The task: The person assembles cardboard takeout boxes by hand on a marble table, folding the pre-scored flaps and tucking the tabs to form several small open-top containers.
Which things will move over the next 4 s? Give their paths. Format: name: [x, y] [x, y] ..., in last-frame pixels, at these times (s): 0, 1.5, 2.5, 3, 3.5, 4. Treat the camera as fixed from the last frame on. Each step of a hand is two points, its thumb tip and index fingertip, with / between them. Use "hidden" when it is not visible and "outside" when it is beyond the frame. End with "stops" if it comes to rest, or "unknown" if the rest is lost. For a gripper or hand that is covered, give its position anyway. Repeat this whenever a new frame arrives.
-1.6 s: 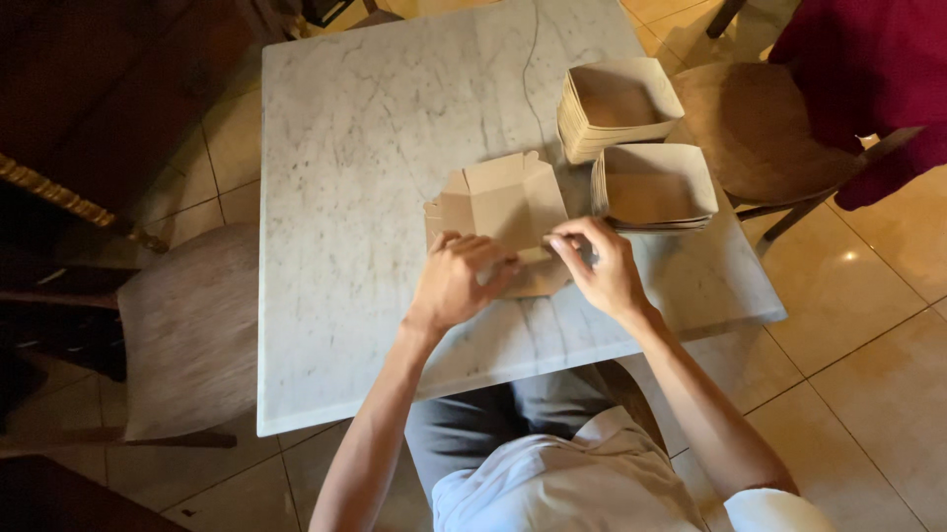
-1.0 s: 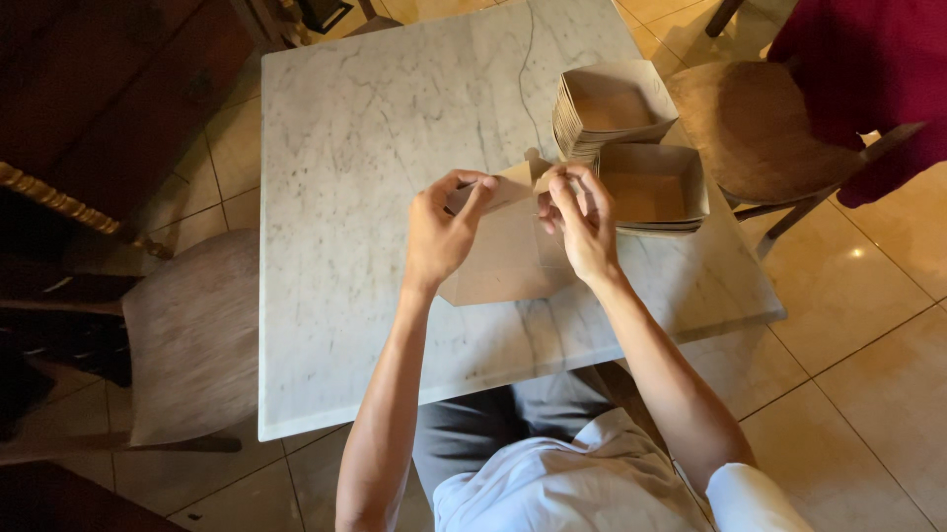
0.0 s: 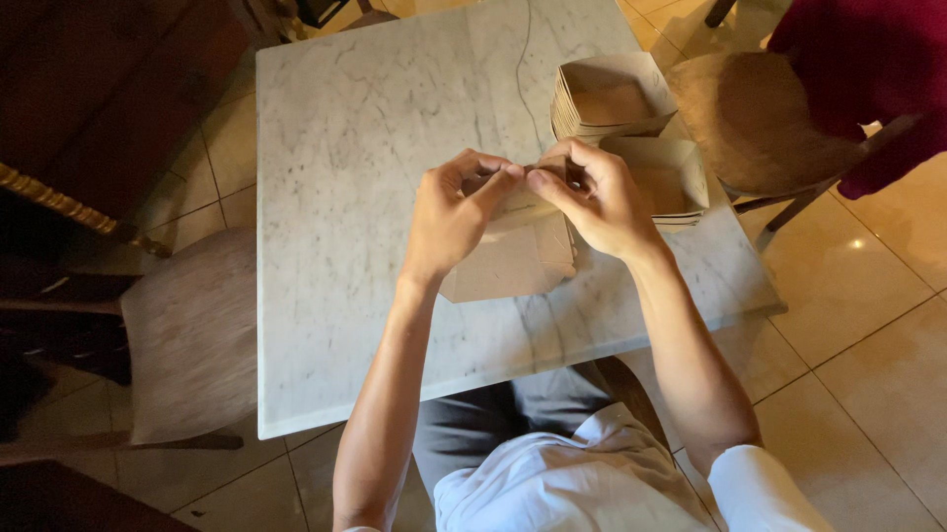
brown cardboard takeout box: [515, 201] [512, 224] [513, 193] [539, 151] [540, 184] [535, 180]
left hand: [518, 177]/[520, 180] [518, 188]/[521, 195] [508, 194]/[512, 172] [459, 178]/[461, 174] [461, 198]/[469, 170] [520, 182]/[513, 175]
right hand: [529, 175]/[532, 178] [533, 192]/[537, 190] [545, 171]/[535, 171] [609, 164]/[654, 84] [553, 206]/[579, 193] [535, 199]/[539, 186]

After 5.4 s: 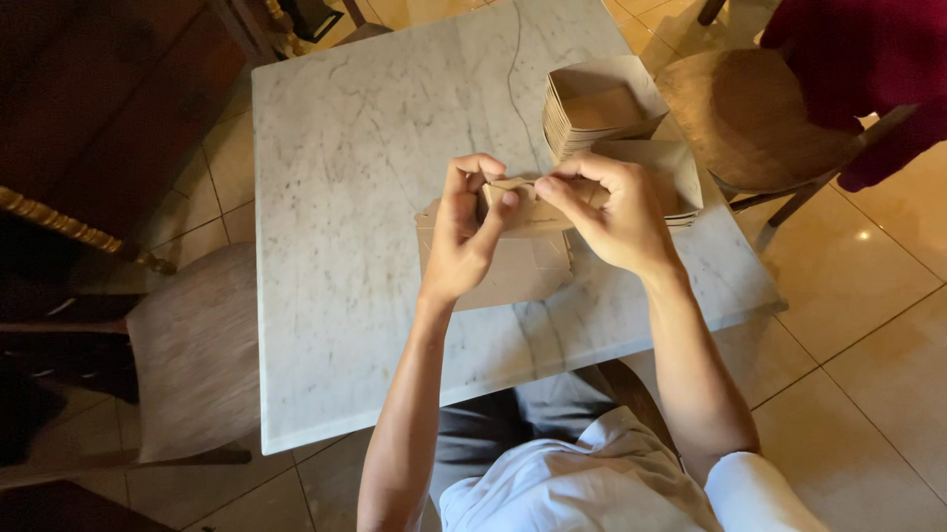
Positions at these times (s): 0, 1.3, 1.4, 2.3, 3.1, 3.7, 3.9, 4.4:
brown cardboard takeout box: [533, 208] [531, 230] [535, 229] [532, 214] [523, 203] [516, 213] stops
left hand: [514, 194]/[503, 177] [521, 210]/[516, 211] [521, 210]/[519, 215] [512, 197]/[496, 216] [514, 176]/[517, 195] [506, 182]/[512, 198] [515, 189]/[517, 208] [515, 187]/[512, 214]
right hand: [542, 182]/[542, 188] [534, 186]/[534, 211] [533, 186]/[535, 202] [547, 173]/[531, 162] [545, 187]/[546, 168] [530, 206]/[519, 206] [533, 203]/[531, 211] [555, 175]/[539, 203]

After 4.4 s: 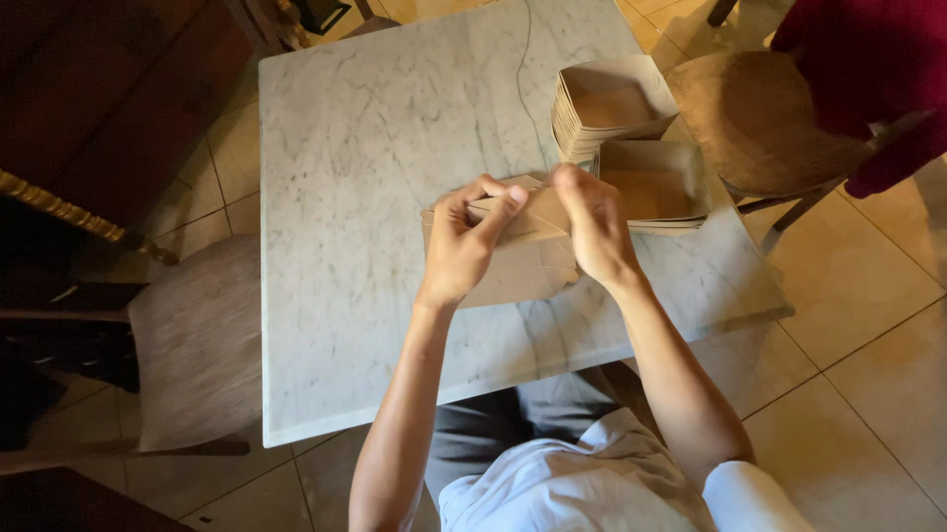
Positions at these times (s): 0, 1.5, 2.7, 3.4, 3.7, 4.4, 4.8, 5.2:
brown cardboard takeout box: [530, 216] [533, 205] [530, 215] [525, 224] [523, 227] [492, 218] [542, 212] [659, 168]
left hand: [524, 190]/[519, 218] [466, 206]/[466, 161] [513, 214]/[494, 181] [509, 219]/[491, 191] [498, 213]/[495, 202] [440, 229]/[398, 191] [509, 228]/[483, 195] [467, 252]/[453, 227]
right hand: [563, 179]/[546, 206] [541, 224]/[542, 172] [532, 199]/[527, 205] [534, 202]/[531, 209] [543, 221]/[512, 180] [552, 247]/[546, 259] [550, 271]/[533, 176] [669, 212]/[638, 132]

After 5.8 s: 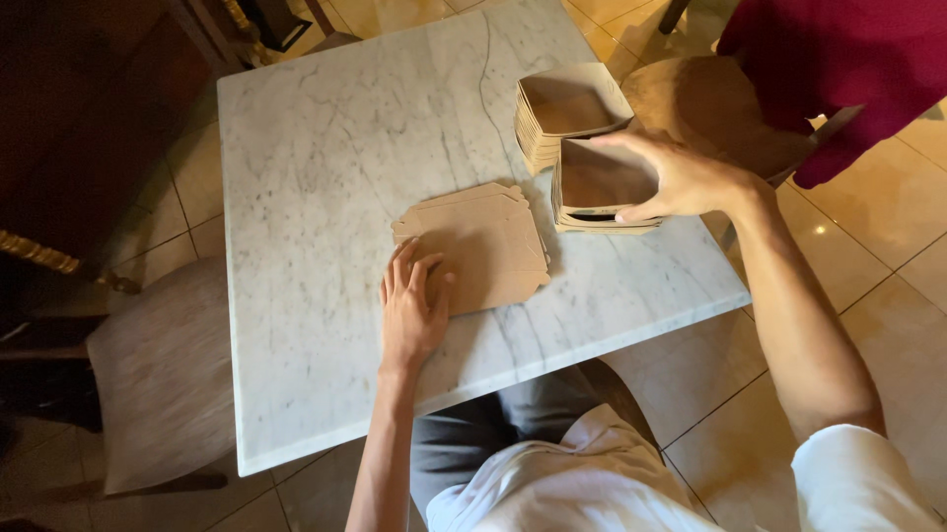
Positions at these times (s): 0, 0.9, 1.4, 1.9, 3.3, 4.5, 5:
left hand: [453, 277]/[444, 261] [452, 281]/[442, 262] [452, 283]/[439, 263] [458, 319]/[459, 293] [460, 310]/[466, 290] [440, 281]/[441, 271] [443, 279]/[443, 267]
right hand: [615, 228]/[587, 144] [548, 191]/[595, 143] [553, 181]/[622, 143] [496, 321]/[489, 289] [515, 286]/[512, 283] [457, 298]/[444, 272] [508, 295]/[508, 263]

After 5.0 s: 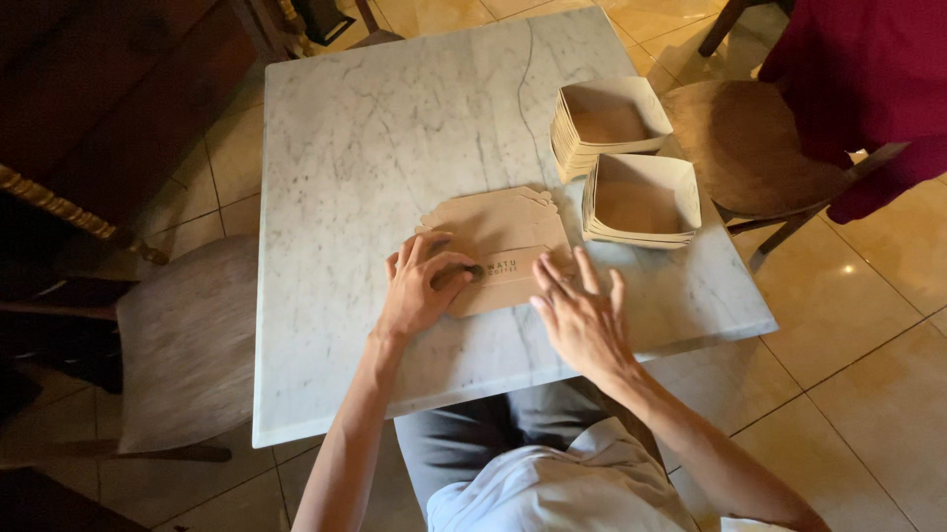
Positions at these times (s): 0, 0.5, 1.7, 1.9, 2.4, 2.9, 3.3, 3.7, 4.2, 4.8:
left hand: [471, 277]/[472, 265] [471, 281]/[474, 267] [468, 292]/[470, 285] [487, 310]/[465, 299] [463, 272]/[461, 257] [481, 279]/[478, 264] [478, 281]/[475, 267] [485, 322]/[470, 275] [471, 299]/[461, 297] [453, 269]/[448, 267]
right hand: [535, 299]/[537, 267] [549, 286]/[546, 262] [504, 297]/[501, 293] [504, 285]/[499, 281] [496, 262]/[506, 237] [504, 295]/[489, 281] [537, 286]/[522, 278] [505, 283]/[497, 226] [513, 311]/[520, 302] [507, 309]/[481, 296]

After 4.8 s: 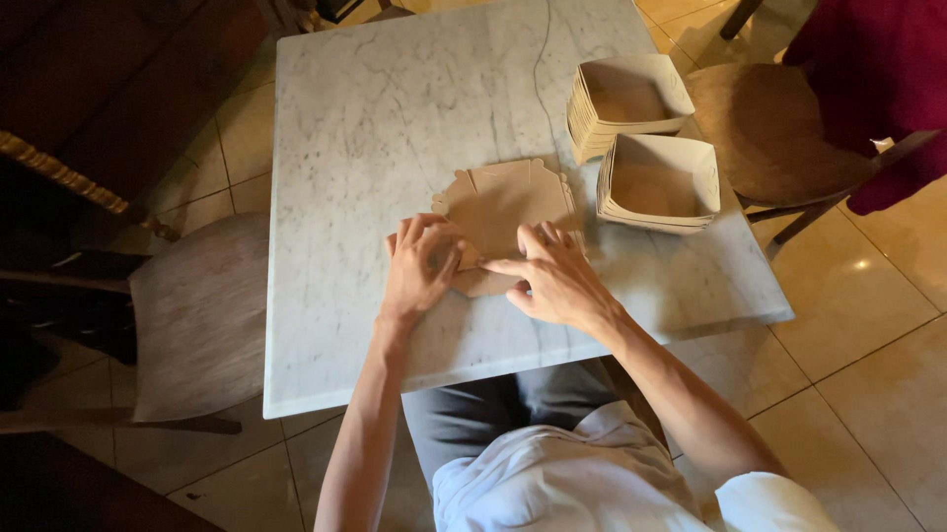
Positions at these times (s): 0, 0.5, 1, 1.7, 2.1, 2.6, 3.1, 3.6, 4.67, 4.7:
left hand: [466, 247]/[461, 245] [472, 268]/[463, 234] [463, 267]/[469, 260] [535, 274]/[530, 245] [537, 268]/[541, 254] [537, 271]/[539, 255] [540, 281]/[539, 241] [488, 285]/[485, 285] [479, 251]/[478, 237] [477, 254]/[479, 237]
right hand: [520, 288]/[493, 275] [513, 287]/[487, 271] [560, 268]/[540, 235] [556, 236]/[561, 234] [569, 228]/[565, 215] [586, 265]/[564, 253] [557, 263]/[566, 263] [531, 270]/[518, 248] [519, 235]/[518, 225] [521, 235]/[518, 226]

